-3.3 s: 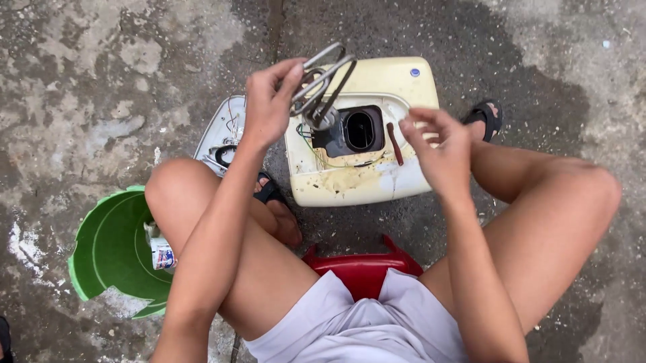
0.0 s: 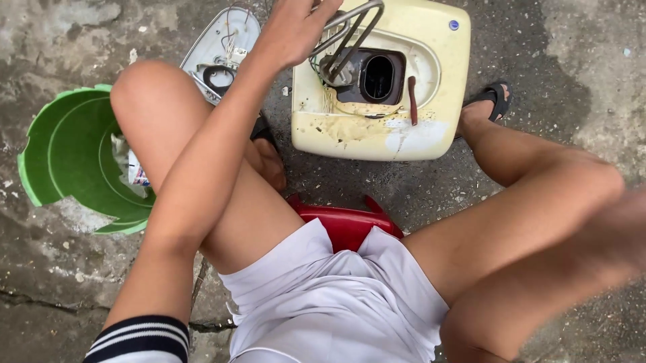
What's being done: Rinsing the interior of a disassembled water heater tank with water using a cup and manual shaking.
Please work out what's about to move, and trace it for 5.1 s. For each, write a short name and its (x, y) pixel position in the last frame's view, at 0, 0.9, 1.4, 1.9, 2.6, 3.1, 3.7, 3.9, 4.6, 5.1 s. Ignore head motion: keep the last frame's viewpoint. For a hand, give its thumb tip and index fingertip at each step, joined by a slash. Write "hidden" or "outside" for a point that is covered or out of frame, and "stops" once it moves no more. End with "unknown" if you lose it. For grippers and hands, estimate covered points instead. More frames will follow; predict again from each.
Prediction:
metal heating element: (348, 38) (349, 35) (332, 13) (330, 40) (340, 44) (335, 41) (348, 37) stops
white plastic cup: (138, 169) hidden hidden hidden hidden hidden hidden hidden (139, 165) (171, 170)
reddish-brown scraping tool: (413, 100) (412, 92) (410, 93) (395, 89) (398, 89) (400, 76) (400, 84) (402, 78) (416, 85) (416, 85)
left hand: outside (353, 47)/(339, 11) (332, 2)/outside (321, 28)/(298, 14) (339, 22)/outside (334, 102)/(343, 103) (348, 97)/(355, 96) (298, 101)/(318, 38) (176, 170)/(158, 155) (182, 168)/(168, 159)
right hand: (568, 74)/(565, 59) (415, 98)/(415, 91) (415, 103)/(413, 95) (391, 102)/(393, 99) (398, 98)/(400, 102) (402, 87)/(400, 85) (405, 95)/(400, 92) (412, 90)/(410, 79) (402, 85)/(419, 69) (384, 79)/(389, 70)

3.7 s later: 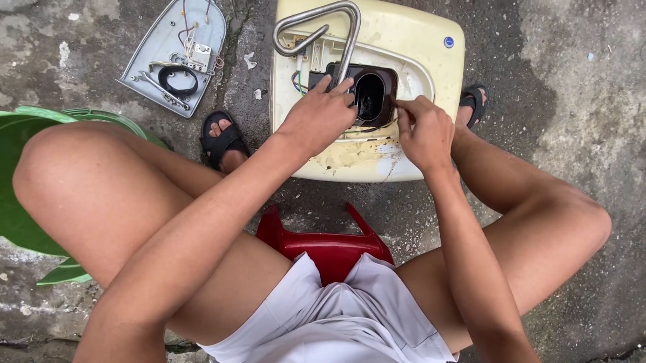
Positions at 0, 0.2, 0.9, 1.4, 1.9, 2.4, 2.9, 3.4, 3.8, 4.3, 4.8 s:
metal heating element: (338, 48) (342, 54) (342, 54) (342, 54) (342, 44) (416, 52) (372, 68) (366, 84) (379, 103) (369, 134) (362, 154)
white plastic cup: hidden hidden (94, 196) (133, 195) (36, 188) outside (346, 145) (355, 130) (386, 105) (382, 155) (391, 154)
reddish-brown scraping tool: (394, 102) (396, 97) (414, 103) stops
left hand: (340, 119)/(347, 118) (294, 146)/(318, 75) (139, 193)/(114, 176) (145, 187)/(126, 173) (83, 204)/(67, 189) (70, 85)/outside (321, 161)/(317, 147) (328, 132)/(341, 118) (343, 98)/(340, 60) (363, 141)/(361, 111) (374, 138)/(374, 121)
right hand: (399, 115)/(394, 111) (407, 111)/(405, 99) (398, 108)/(417, 90) (384, 108)/(389, 97) (350, 80)/(351, 81) (413, 80)/(410, 97) (377, 94)/(369, 89) (366, 107)/(359, 107) (377, 124)/(367, 120) (371, 134)/(362, 133) (370, 137)/(359, 138)

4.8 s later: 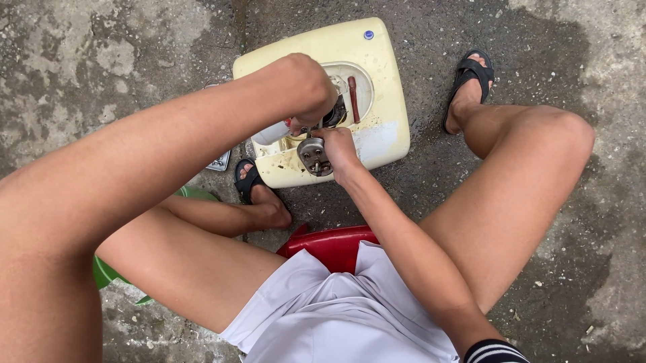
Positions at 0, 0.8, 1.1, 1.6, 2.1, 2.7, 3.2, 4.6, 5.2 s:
metal heating element: (316, 149) (314, 99) (326, 91) (324, 77) (318, 84) (309, 88) (287, 69) (293, 83) (293, 109)
white plastic cup: (273, 131) (227, 115) (54, 179) hidden hidden hidden (52, 184) (221, 93) (230, 134)
left hand: (291, 129)/(296, 117) (220, 154)/(219, 147) (78, 186)/(70, 175) (106, 280)/(107, 278) (120, 246)/(122, 246) (113, 255)/(116, 259) (75, 207)/(68, 189) (238, 106)/(229, 81) (241, 136)/(241, 124)
right hand: (316, 134)/(307, 137) (314, 110)/(312, 117) (321, 104)/(319, 106) (327, 93)/(319, 95) (328, 104)/(313, 108) (324, 108)/(291, 109) (296, 89)/(289, 96) (304, 97)/(294, 101) (298, 127)/(302, 118)

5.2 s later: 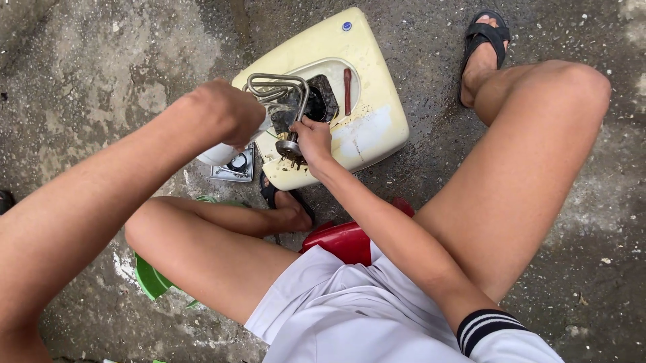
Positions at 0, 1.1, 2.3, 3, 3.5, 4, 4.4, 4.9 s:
metal heating element: (287, 111) (289, 108) (197, 105) (131, 266) (193, 270) hidden hidden hidden
white plastic cup: (227, 144) (200, 152) (206, 246) (215, 249) (220, 251) hidden hidden hidden
reddish-brown scraping tool: (347, 92) (347, 92) (347, 92) (347, 92) (347, 92) (338, 84) (328, 97) (333, 94)
left hand: (235, 144)/(235, 133) (232, 159)/(236, 163) (206, 246)/(199, 244) (135, 274)/(142, 265) (179, 266)/(196, 269) (134, 163)/(121, 149) (350, 157)/(330, 123) (347, 150)/(325, 121)
right hand: (292, 127)/(298, 118) (295, 126)/(300, 115) (218, 115)/(213, 117) (105, 272)/(117, 278) (346, 100)/(356, 83) (346, 94)/(343, 77) (333, 113)/(333, 102) (335, 106)/(335, 99)

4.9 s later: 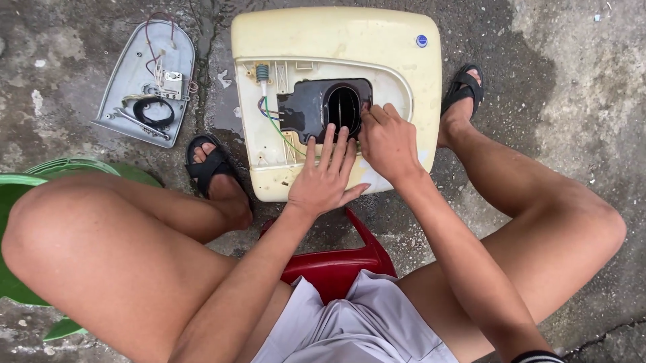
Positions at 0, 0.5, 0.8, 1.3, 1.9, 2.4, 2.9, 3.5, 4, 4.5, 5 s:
reddish-brown scraping tool: (365, 107) (364, 99) (365, 91) (362, 99) (361, 97) (363, 105) (363, 88) (359, 94) (362, 99) (363, 90) (368, 106)
left hand: (371, 185)/(355, 141) (369, 186)/(353, 141) (369, 186)/(353, 141) (369, 186)/(353, 141) (368, 185)/(353, 141) (369, 185)/(352, 140) (368, 186)/(352, 140) (368, 185)/(352, 140) (366, 184)/(341, 149) stops
right hand: (364, 123)/(363, 112) (368, 120)/(363, 104) stops

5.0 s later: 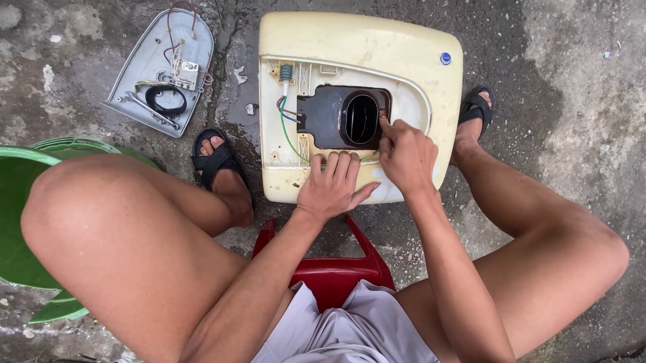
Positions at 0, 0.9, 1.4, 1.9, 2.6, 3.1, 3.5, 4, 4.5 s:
right hand: (385, 131)/(374, 111) (379, 145)/(378, 122) (380, 137)/(380, 117) (383, 124)/(380, 102) (385, 118)/(379, 99) (383, 118)/(380, 108) stops

